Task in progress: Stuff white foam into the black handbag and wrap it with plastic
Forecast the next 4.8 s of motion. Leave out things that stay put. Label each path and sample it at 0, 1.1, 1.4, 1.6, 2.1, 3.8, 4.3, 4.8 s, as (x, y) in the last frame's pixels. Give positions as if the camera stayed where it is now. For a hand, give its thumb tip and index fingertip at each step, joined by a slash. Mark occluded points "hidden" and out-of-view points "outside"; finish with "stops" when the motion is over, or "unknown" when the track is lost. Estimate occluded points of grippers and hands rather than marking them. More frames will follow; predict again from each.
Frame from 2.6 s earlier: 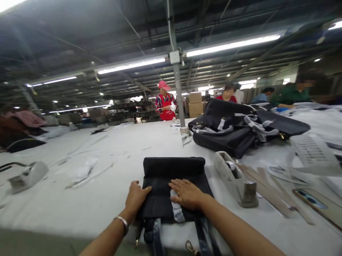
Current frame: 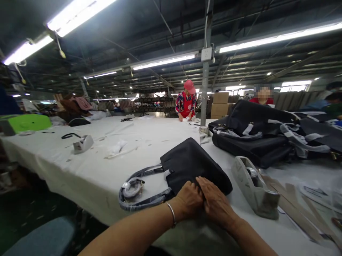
black handbag with wrapped handles: (193, 168) (192, 170) (193, 166) (196, 166) (200, 169) (207, 152) (202, 163) (196, 173)
left hand: (201, 198)/(202, 191) (129, 198)/(131, 200) (150, 154)/(147, 155) (182, 137)/(178, 139) (194, 150)/(191, 152) unknown
right hand: (207, 199)/(196, 181) (198, 199)/(194, 186) (199, 192)/(194, 185) (198, 194)/(195, 184) (198, 192)/(194, 187) (257, 176)/(242, 173) unknown

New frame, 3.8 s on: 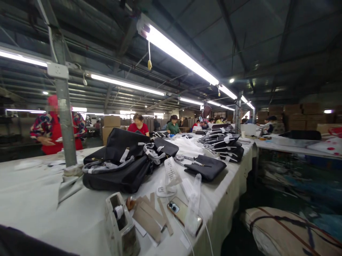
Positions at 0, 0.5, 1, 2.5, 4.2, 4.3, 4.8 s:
black handbag with wrapped handles: (27, 245) outside outside outside outside outside outside

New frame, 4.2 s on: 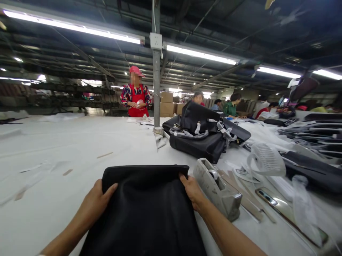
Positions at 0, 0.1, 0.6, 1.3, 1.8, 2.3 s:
black handbag with wrapped handles: (145, 212) (149, 211) (147, 230) (148, 235) (149, 241) (159, 242)
left hand: (117, 181)/(111, 182) (118, 186)/(114, 186) (111, 200)/(101, 187) (152, 184)/(152, 176) (152, 203)/(155, 185) (152, 203)/(155, 188)
right hand: (179, 173)/(177, 178) (179, 175)/(177, 180) (179, 190)/(178, 185) (180, 194)/(178, 187) (197, 192)/(194, 178) (165, 205)/(165, 186)

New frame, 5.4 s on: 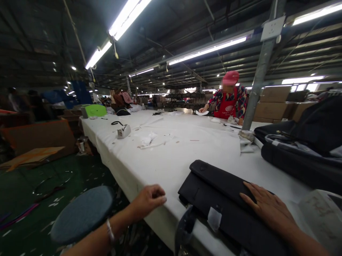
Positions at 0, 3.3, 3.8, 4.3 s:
black handbag with wrapped handles: (235, 210) (214, 182) stops
crumpled white foam sheet: (148, 139) (148, 139) (151, 137) (154, 135)
left hand: (166, 202)/(164, 200) (193, 130)/(190, 129) unknown

